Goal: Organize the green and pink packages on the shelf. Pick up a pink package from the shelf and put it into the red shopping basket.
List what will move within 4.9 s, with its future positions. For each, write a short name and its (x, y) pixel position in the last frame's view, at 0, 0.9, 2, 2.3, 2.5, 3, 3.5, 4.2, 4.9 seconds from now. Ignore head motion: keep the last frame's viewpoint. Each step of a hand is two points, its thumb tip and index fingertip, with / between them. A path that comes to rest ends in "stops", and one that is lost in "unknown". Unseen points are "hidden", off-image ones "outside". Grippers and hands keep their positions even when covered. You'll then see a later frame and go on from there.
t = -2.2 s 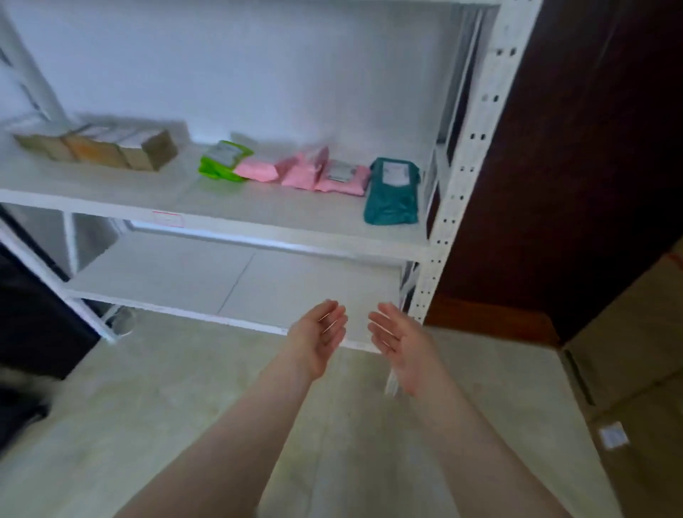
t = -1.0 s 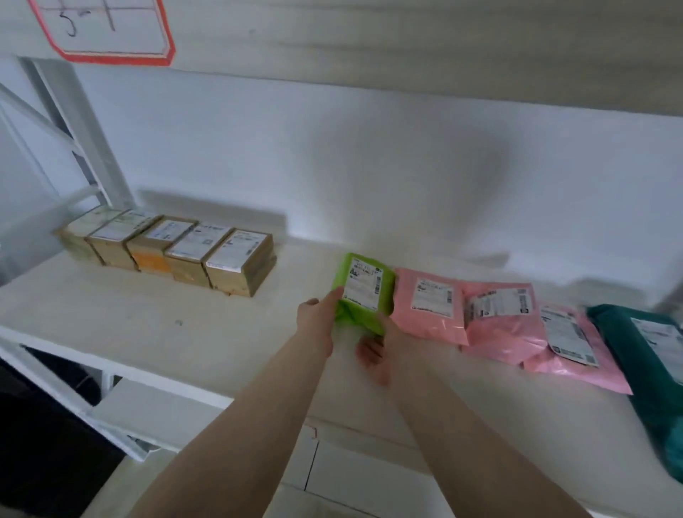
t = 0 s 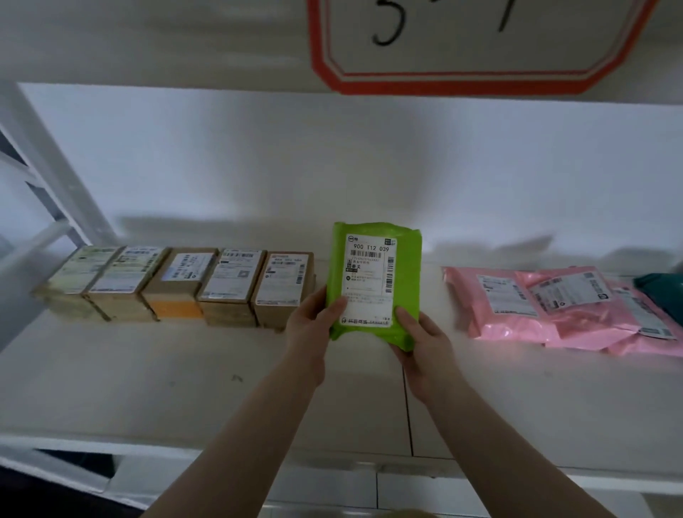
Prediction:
lime green package: (374, 283) (368, 299) (348, 300) (348, 300) (348, 300) (348, 300) (348, 300) (348, 300) hidden
flat pink package: (499, 304) (499, 304) (499, 304) (499, 304) (497, 303) (471, 291) (449, 284) (453, 290) outside
left hand: (345, 302)/(338, 288) (351, 311)/(351, 326) (405, 322)/(411, 357) (488, 302)/(473, 330) (500, 312)/(489, 322) (457, 329)/(445, 315) (436, 320)/(431, 318) (437, 326)/(430, 326) outside
right hand: (393, 314)/(391, 306) (383, 318)/(382, 316) (425, 322)/(421, 345) (506, 327)/(499, 350) (529, 323)/(528, 347) (515, 310)/(500, 318) (481, 325)/(478, 309) (484, 333)/(481, 315) outside

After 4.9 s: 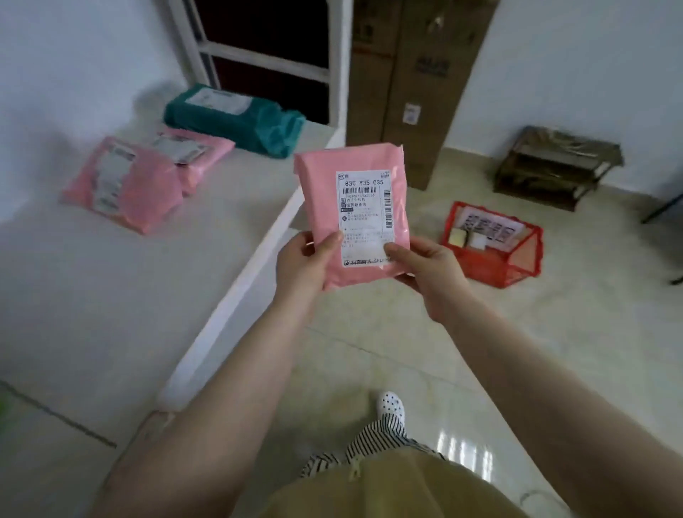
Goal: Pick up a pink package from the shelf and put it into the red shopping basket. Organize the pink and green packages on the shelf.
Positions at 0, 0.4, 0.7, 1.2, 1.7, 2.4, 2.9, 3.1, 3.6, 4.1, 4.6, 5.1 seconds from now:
flat pink package: (354, 215) (576, 235) (633, 227) (628, 183) (593, 182) (514, 244) (499, 264) (498, 265) (532, 206) hidden hidden hidden
left hand: (337, 234)/(332, 241) (564, 245)/(550, 248) (620, 232)/(612, 236) (617, 182)/(606, 188) (589, 175)/(579, 182) (513, 240)/(503, 247) (496, 260)/(490, 271) (496, 260)/(490, 277) (517, 203)/(520, 204) (489, 127)/(492, 123) (382, 157)/(387, 161) (206, 198)/(218, 212)
right hand: (386, 252)/(385, 243) (602, 270)/(605, 263) (658, 254)/(660, 249) (649, 201)/(646, 199) (614, 193)/(610, 201) (517, 255)/(515, 259) (503, 271)/(500, 279) (504, 270)/(499, 279) (532, 208)/(529, 208) (507, 115)/(499, 120) (391, 133)/(386, 143) (227, 157)/(230, 166)

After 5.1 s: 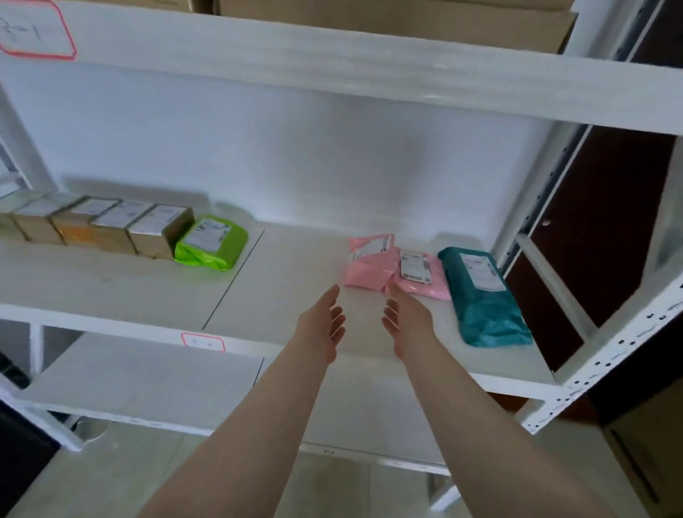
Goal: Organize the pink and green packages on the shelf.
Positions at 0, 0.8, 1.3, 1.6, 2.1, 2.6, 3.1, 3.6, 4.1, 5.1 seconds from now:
bulky pink package: (370, 262) (360, 255) (284, 236) (259, 237) (260, 231) (278, 246) (265, 247) (257, 244) stops
flat pink package: (419, 273) (419, 273) (419, 273) (419, 273) (419, 273) (419, 273) (419, 273) (419, 273) (419, 273) (362, 234)
left hand: (341, 287)/(343, 301) (326, 250)/(322, 256) (228, 207)/(237, 210) (199, 195)/(212, 197) (200, 189)/(213, 191) (232, 244)/(239, 244) (242, 254)/(252, 266) (247, 244)/(263, 277) (347, 251)/(348, 271) (342, 250)/(343, 247)
right hand: (385, 285)/(387, 292) (352, 250)/(365, 248) (275, 227)/(291, 233) (248, 231)/(260, 234) (248, 227)/(263, 229) (282, 232)/(287, 233) (270, 249)/(278, 242) (266, 240)/(285, 243) (369, 259)/(369, 276) (378, 253)/(378, 256)

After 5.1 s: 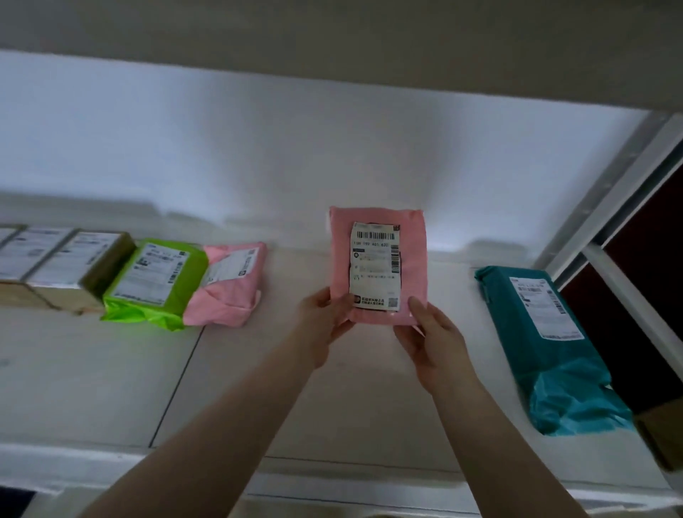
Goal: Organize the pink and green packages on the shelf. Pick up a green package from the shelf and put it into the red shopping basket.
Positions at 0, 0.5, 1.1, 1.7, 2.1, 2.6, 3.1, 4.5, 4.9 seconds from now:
flat pink package: (378, 265) (313, 251) (322, 236) (314, 246) (302, 293) (295, 294) (284, 293) stops
dark teal green package: (551, 347) (551, 347) (551, 347) (551, 347) (551, 347) (551, 347) (551, 347) (371, 261) (350, 265)
left hand: (352, 301)/(351, 291) (276, 291)/(283, 276) (279, 275)/(286, 262) (276, 279)/(280, 270) (283, 308)/(297, 330) (303, 322)/(314, 339) (455, 318)/(453, 344) (345, 274)/(344, 275) (321, 290)/(326, 291)
right hand: (407, 304)/(404, 301) (341, 299)/(342, 290) (343, 294)/(349, 283) (339, 295)/(343, 286) (331, 311)/(333, 314) (332, 304)/(343, 314) (563, 302)/(596, 311) (387, 315)/(379, 306) (371, 327)/(389, 295)

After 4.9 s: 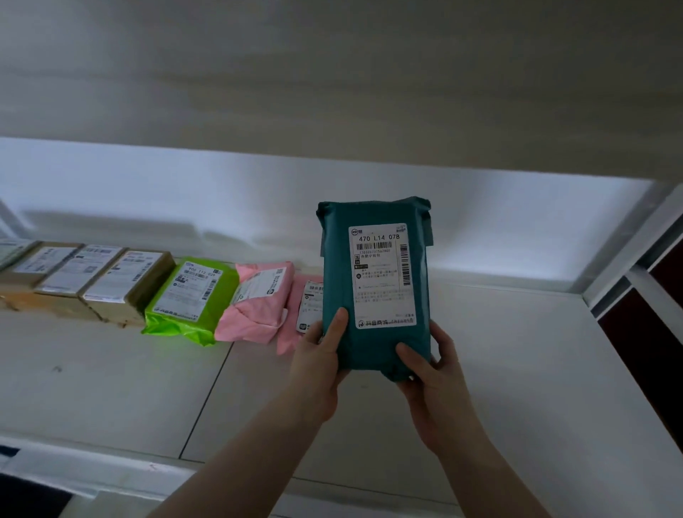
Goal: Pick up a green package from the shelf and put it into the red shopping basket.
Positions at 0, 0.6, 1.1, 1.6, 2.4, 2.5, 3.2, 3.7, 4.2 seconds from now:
dark teal green package: (376, 286) (380, 287) (357, 316) outside hidden hidden hidden outside outside
left hand: (346, 312)/(351, 313) (356, 319)/(343, 297) (335, 343)/(331, 313) outside unknown
right hand: (396, 351)/(414, 318) (389, 349)/(397, 333) (367, 375)/(383, 359) outside unknown

